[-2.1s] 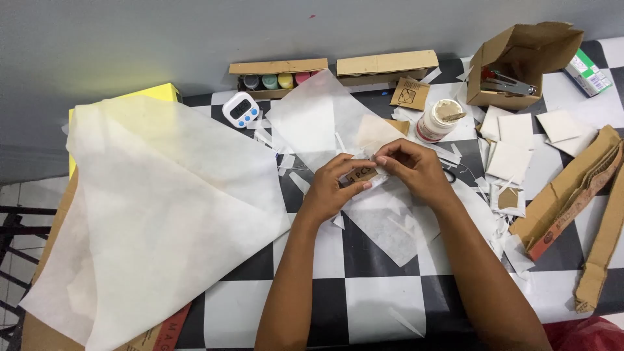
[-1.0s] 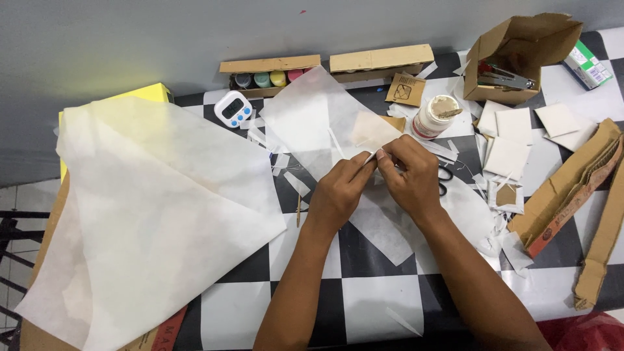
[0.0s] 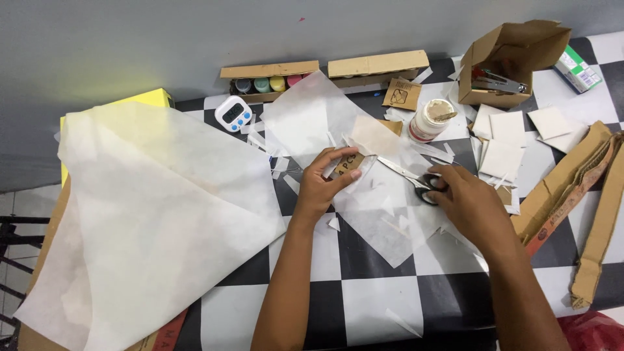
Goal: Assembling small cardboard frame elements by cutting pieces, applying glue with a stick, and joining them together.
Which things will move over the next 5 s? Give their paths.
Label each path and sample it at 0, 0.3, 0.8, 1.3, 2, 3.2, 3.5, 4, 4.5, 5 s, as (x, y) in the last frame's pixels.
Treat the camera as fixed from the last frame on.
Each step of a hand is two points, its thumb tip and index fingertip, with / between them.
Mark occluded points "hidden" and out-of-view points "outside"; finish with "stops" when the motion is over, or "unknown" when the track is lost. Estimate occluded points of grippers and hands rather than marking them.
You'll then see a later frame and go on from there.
paper-wrapped cardboard square marked 4 PCS: (348, 167) (354, 186) (365, 237) (365, 242) (367, 241) (366, 239) (360, 223) (364, 173) (355, 159) (354, 161)
black-handled scissors: (411, 178) (434, 183) (449, 207) (439, 212) (438, 209) (440, 200) (443, 172) (444, 189) stops
left hand: (361, 174)/(355, 149) (357, 199)/(362, 177) (358, 251)/(378, 237) (358, 257)/(380, 243) (358, 255)/(382, 243) (358, 255)/(381, 243) (357, 238)/(373, 222) (373, 192)/(369, 180) (364, 174)/(334, 138) (340, 155)/(342, 160)
right hand: (436, 196)/(431, 174) (452, 203)/(439, 188) (489, 206)/(450, 194) (483, 217)/(439, 200) (481, 203)/(434, 196) (477, 200)/(436, 187) (467, 187)/(445, 167) (399, 172)/(398, 158) (363, 167)/(363, 146) (368, 160)/(371, 149)

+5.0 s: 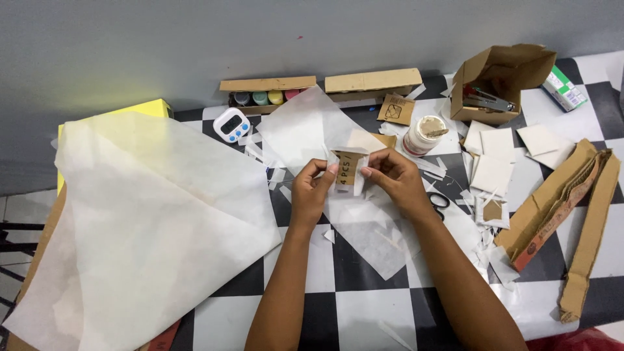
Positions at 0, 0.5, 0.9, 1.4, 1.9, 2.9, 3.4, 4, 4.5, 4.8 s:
paper-wrapped cardboard square marked 4 PCS: (348, 172) (348, 170) (350, 169) (344, 164) (349, 170) (344, 165) (341, 162) stops
wooden glue stick: (438, 133) (438, 133) (438, 133) (438, 133) (434, 126) (456, 99) (350, 130) stops
left hand: (335, 166)/(337, 171) (336, 166)/(336, 175) (341, 168)/(338, 174) (336, 166)/(334, 171) (342, 169)/(339, 170) (338, 166)/(339, 159) (330, 161)/(330, 154) stops
right hand: (362, 171)/(365, 161) (362, 169)/(363, 163) (361, 169)/(365, 157) (431, 135)/(455, 125) (439, 123)/(438, 121) (478, 86)/(482, 77) (371, 118)/(373, 107) (368, 119)/(369, 111) (375, 116)/(376, 107) (373, 117)/(373, 107)

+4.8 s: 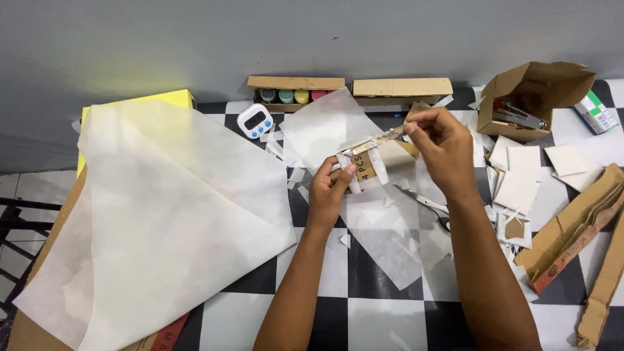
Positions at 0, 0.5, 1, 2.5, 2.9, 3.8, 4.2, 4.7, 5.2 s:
wooden glue stick: (379, 139) (381, 139) (398, 140) (385, 148) (383, 148) (449, 120) (472, 144) (469, 139) (407, 142)
right hand: (406, 126)/(408, 117) (409, 126)/(411, 118) (428, 128)/(426, 120) (412, 150)/(413, 145) (410, 149)/(409, 141) (480, 136)/(486, 124) (482, 141)/(485, 137) (482, 134)/(483, 130) (436, 141)/(434, 131)

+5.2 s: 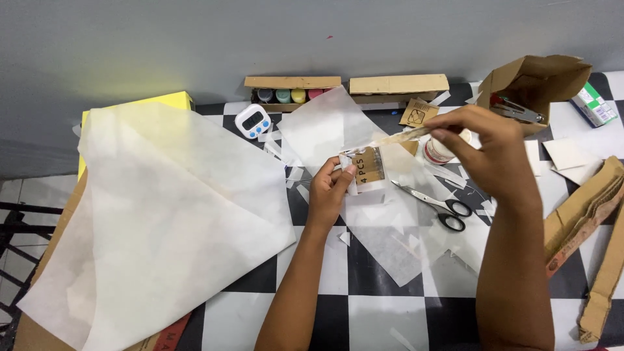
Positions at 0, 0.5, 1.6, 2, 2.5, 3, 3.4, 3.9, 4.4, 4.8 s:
wooden glue stick: (402, 137) (394, 140) (381, 144) (391, 141) (391, 139) (381, 146) (381, 140) (473, 130) (450, 134) (443, 132)
right hand: (431, 135)/(428, 125) (422, 136)/(418, 128) (411, 135)/(405, 128) (420, 132)/(413, 126) (423, 132)/(418, 125) (412, 140)/(407, 131) (408, 134)/(403, 127) (492, 119)/(493, 117) (448, 139)/(449, 124) (449, 136)/(445, 118)

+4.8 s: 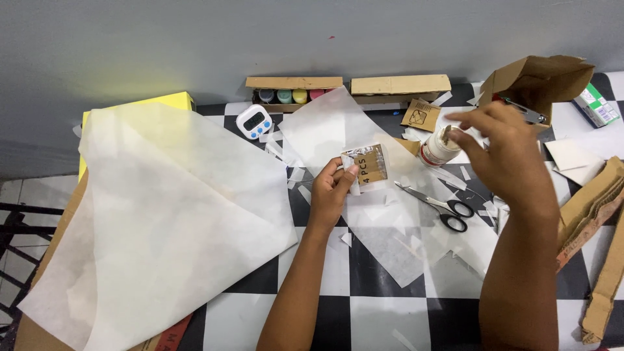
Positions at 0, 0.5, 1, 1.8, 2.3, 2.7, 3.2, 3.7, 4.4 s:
paper-wrapped cardboard square marked 4 PCS: (367, 167) (360, 164) (353, 165) (349, 168) (344, 164) (341, 163) (344, 163) (364, 179) (363, 184)
left hand: (355, 167)/(359, 164) (350, 163)/(353, 155) (356, 167)/(351, 155) (360, 172)/(350, 153) (356, 173)/(342, 148) (355, 173)/(341, 149) (337, 155)/(350, 166) (359, 172)/(363, 173) (356, 176)/(360, 179)
right hand: (452, 136)/(448, 118) (382, 163)/(378, 164) (371, 168)/(371, 167) (366, 160)/(367, 167) (359, 171)/(362, 177) (359, 171)/(360, 177) (361, 175)/(365, 162) (381, 143)/(375, 154) (367, 168)/(369, 169)

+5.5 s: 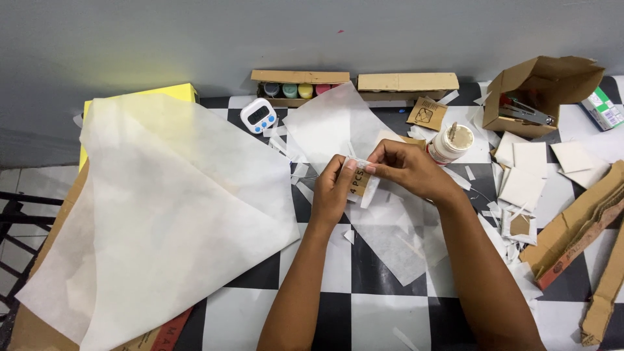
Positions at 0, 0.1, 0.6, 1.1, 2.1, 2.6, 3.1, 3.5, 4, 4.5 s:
paper-wrapped cardboard square marked 4 PCS: (360, 182) (359, 184) (364, 187) (360, 169) (357, 151) (359, 157) (357, 170) (356, 170) stops
left hand: (352, 162)/(356, 174) (357, 162)/(357, 173) (363, 166)/(361, 172) (346, 159)/(346, 164) (345, 159)/(339, 164) (353, 166)/(357, 161) (368, 183)/(374, 174) (370, 183)/(375, 175) (369, 183)/(370, 183) (359, 168)/(366, 180)
right hand: (364, 172)/(365, 167) (364, 174)/(364, 170) (369, 176)/(372, 174) (368, 170)/(366, 164) (364, 157)/(367, 151) (373, 162)/(375, 146) (371, 175)/(366, 146) (375, 168)/(369, 140) (376, 172)/(370, 156) (370, 175)/(366, 151)

